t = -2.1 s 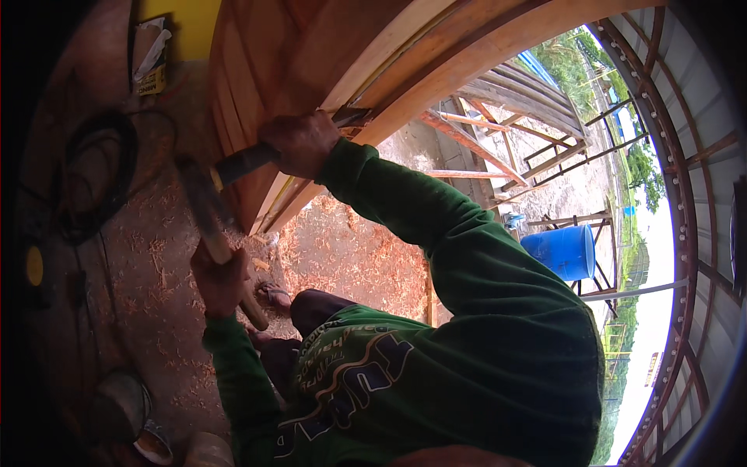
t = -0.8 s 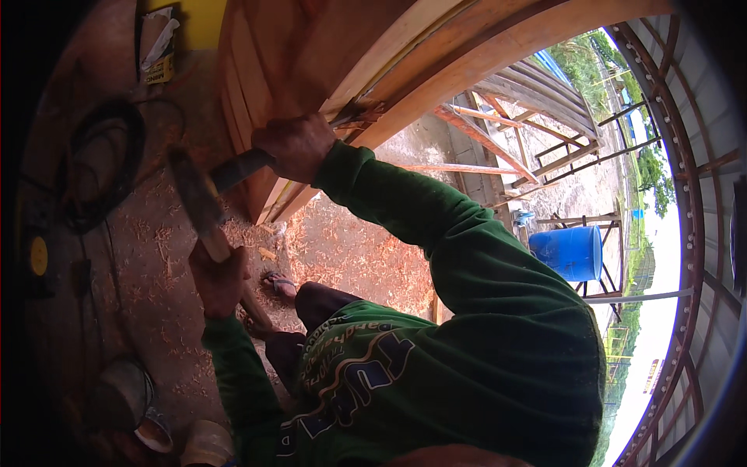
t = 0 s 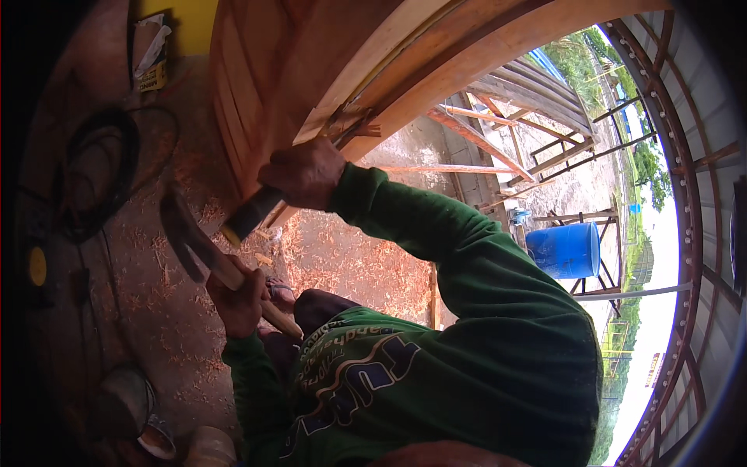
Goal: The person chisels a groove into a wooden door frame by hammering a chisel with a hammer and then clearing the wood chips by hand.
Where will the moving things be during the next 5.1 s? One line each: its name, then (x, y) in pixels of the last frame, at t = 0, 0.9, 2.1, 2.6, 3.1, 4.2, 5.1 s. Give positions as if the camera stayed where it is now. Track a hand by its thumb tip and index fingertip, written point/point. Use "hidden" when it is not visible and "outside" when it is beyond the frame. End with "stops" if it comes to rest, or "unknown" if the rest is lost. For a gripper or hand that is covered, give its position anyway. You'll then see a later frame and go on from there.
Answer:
claw hammer with wooden handle: (217, 262) (225, 255) (168, 287) (215, 250) (197, 279) (211, 321) (222, 258)
chisel with black and yellow handle: (282, 188) (282, 167) (264, 174) (265, 167) (273, 164) (264, 201) (275, 175)
left hand: (259, 269)/(244, 266) (250, 262)/(239, 260) (210, 285)/(195, 280) (233, 265)/(222, 265) (247, 268)/(234, 265) (235, 327)/(227, 328) (251, 265)/(240, 266)
right hand: (277, 184)/(269, 177) (270, 167)/(266, 161) (257, 173)/(254, 168) (252, 170)/(249, 166) (264, 167)/(263, 162) (261, 207)/(255, 198) (263, 179)/(260, 171)

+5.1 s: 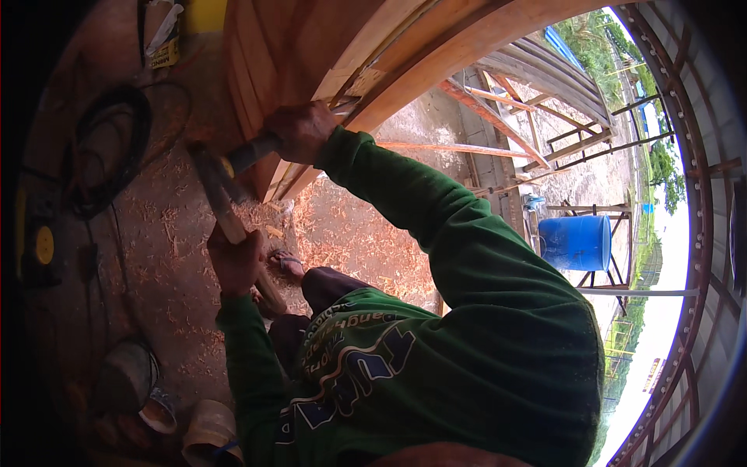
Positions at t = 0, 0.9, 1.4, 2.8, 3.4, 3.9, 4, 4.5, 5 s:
claw hammer with wooden handle: (229, 222) (230, 246) (233, 229) (222, 222) (204, 238) (231, 201) (224, 211) (202, 241) (225, 205)
chisel with black and yellow handle: (287, 138) (289, 164) (289, 131) (285, 122) (279, 115) (293, 95) (301, 105) (277, 110) (295, 106)
left hand: (258, 229)/(247, 230) (252, 254)/(244, 248) (256, 239)/(244, 239) (252, 221)/(241, 222) (239, 241)/(224, 243) (254, 214)/(241, 211) (254, 217)/(241, 215) (244, 239)/(230, 240) (249, 216)/(236, 215)
right hand: (274, 141)/(271, 133) (281, 162)/(277, 156) (284, 134)/(278, 127) (270, 122)/(268, 116) (263, 120)/(263, 112) (275, 107)/(275, 99) (285, 108)/(284, 103) (262, 119)/(257, 109) (274, 112)/(273, 105)

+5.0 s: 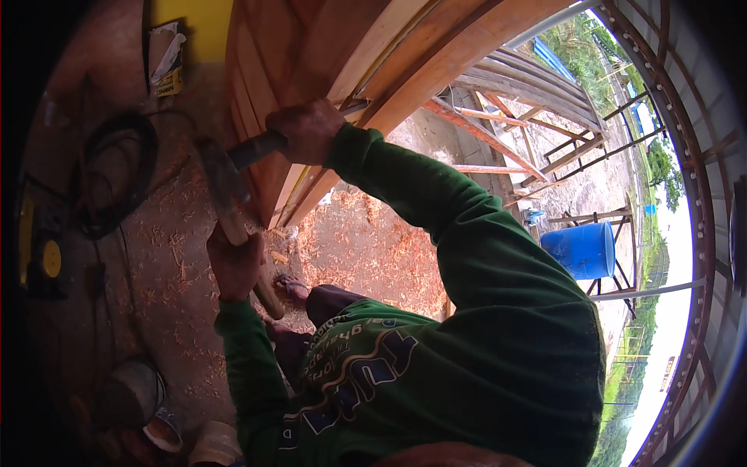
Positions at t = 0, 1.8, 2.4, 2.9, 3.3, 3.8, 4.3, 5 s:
claw hammer with wooden handle: (233, 224) (170, 263) (138, 254) (182, 225) (171, 244) (212, 240) (191, 265) (205, 259)
chisel with black and yellow handle: (294, 134) (266, 184) (274, 120) (287, 138) (274, 152) (278, 157) (258, 174) (263, 160)
left hand: (255, 234)/(243, 233) (208, 264)/(194, 262) (198, 255)/(181, 247) (195, 237)/(179, 231) (213, 262)/(200, 258) (245, 246)/(233, 242) (227, 268)/(214, 267) (230, 260)/(221, 263)
right hand: (276, 140)/(274, 133) (260, 182)/(251, 168) (263, 127)/(263, 100) (267, 140)/(264, 123) (270, 163)/(260, 144) (264, 165)/(260, 148) (251, 181)/(243, 170) (250, 170)/(247, 158)

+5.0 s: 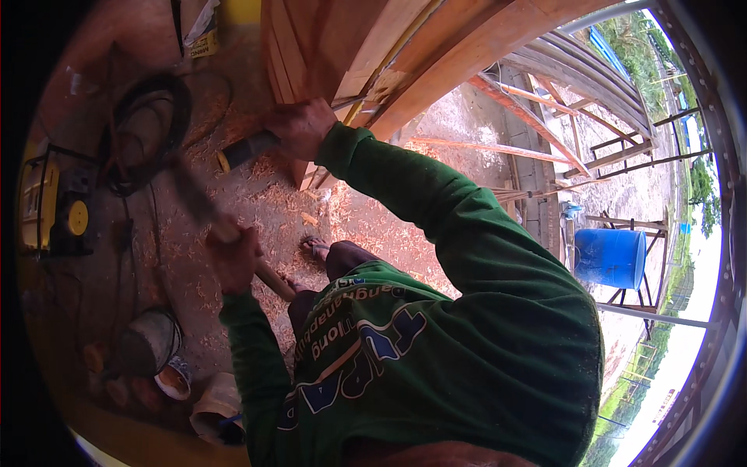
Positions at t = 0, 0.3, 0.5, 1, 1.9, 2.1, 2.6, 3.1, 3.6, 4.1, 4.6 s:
claw hammer with wooden handle: (223, 228) (238, 215) (226, 227) (243, 221) (258, 210) (264, 208) (264, 219) (251, 240) (244, 209) (260, 207) (254, 209)
chisel with black and yellow handle: (288, 131) (289, 128) (291, 127) (293, 133) (305, 133) (302, 130) (315, 133) (306, 136) (313, 122) (322, 123) (312, 124)
left hand: (248, 230)/(239, 233) (254, 223)/(244, 224) (254, 229)/(244, 228) (268, 225)/(258, 226) (277, 219)/(268, 218) (282, 215)/(273, 217) (292, 218)/(282, 217) (275, 246)/(266, 247) (275, 212)/(265, 207) (282, 215)/(272, 211) (277, 214)/(266, 211)
right hand: (274, 141)/(271, 128) (276, 137)/(270, 127) (278, 135)/(269, 125) (279, 137)/(277, 130) (291, 134)/(290, 132) (294, 135)/(290, 130) (306, 135)/(304, 133) (296, 141)/(294, 138) (299, 126)/(296, 121) (308, 123)/(305, 121) (303, 130)/(299, 126)

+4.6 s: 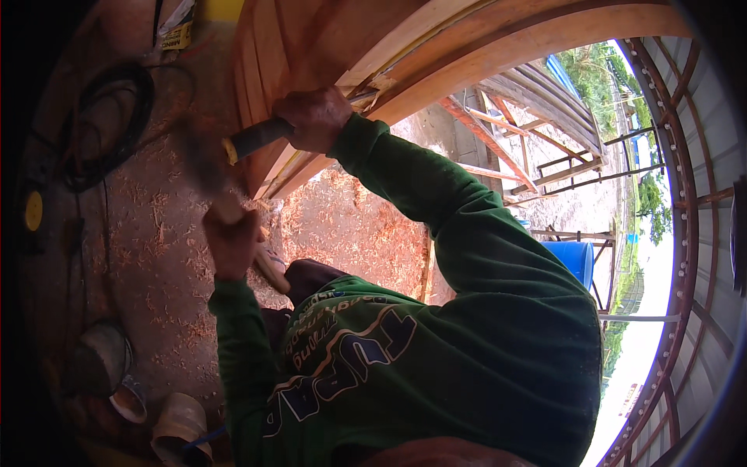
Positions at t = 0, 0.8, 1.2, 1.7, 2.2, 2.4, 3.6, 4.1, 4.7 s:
claw hammer with wooden handle: (226, 207) (204, 225) (221, 216) (200, 268) (203, 251) (204, 245) (174, 285) (169, 265) (172, 248)
chisel with black and yellow handle: (298, 123) (300, 130) (302, 126) (308, 154) (294, 129) (292, 121) (380, 108) (283, 109) (283, 96)
left hand: (250, 214)/(239, 210) (237, 229)/(226, 227) (260, 219)/(251, 213) (226, 275)/(216, 276) (227, 262)/(217, 260) (230, 253)/(220, 254) (200, 295)/(191, 294) (196, 276)/(186, 273) (205, 254)/(193, 252)
right hand: (287, 128)/(285, 123) (287, 133)/(288, 129) (287, 129)/(287, 124) (296, 163)/(294, 155) (277, 138)/(278, 130) (279, 125)/(282, 117) (367, 103)/(372, 101) (260, 120)/(268, 106) (262, 109)/(267, 95)

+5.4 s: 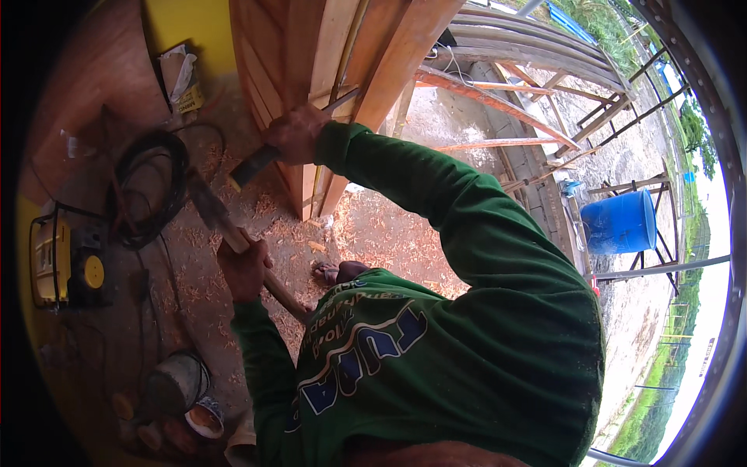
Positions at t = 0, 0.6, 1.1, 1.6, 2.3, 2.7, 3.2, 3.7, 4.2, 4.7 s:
claw hammer with wooden handle: (237, 242) (234, 246) (261, 327) (288, 355) (297, 333) (281, 337) (244, 336) (240, 297) (194, 286) (228, 233)
chisel with black and yellow handle: (289, 140) (288, 139) (305, 116) (379, 140) (395, 49) (372, 127) (348, 175) (331, 198) (273, 146) (277, 149)
left hand: (261, 242)/(252, 243) (259, 244)/(250, 249) (276, 326)/(267, 319) (299, 353)/(299, 355) (305, 332)/(301, 328) (291, 338)/(286, 332) (266, 342)/(256, 339) (271, 310)/(260, 305) (226, 275)/(215, 279) (258, 234)/(248, 234)
right hand: (277, 150)/(277, 142) (277, 150)/(276, 145) (295, 127)/(294, 122) (372, 138)/(368, 134) (379, 65)/(395, 50) (372, 117)/(356, 99) (334, 164)/(324, 142) (317, 202)/(304, 184) (262, 158)/(257, 151) (264, 157)/(259, 151)

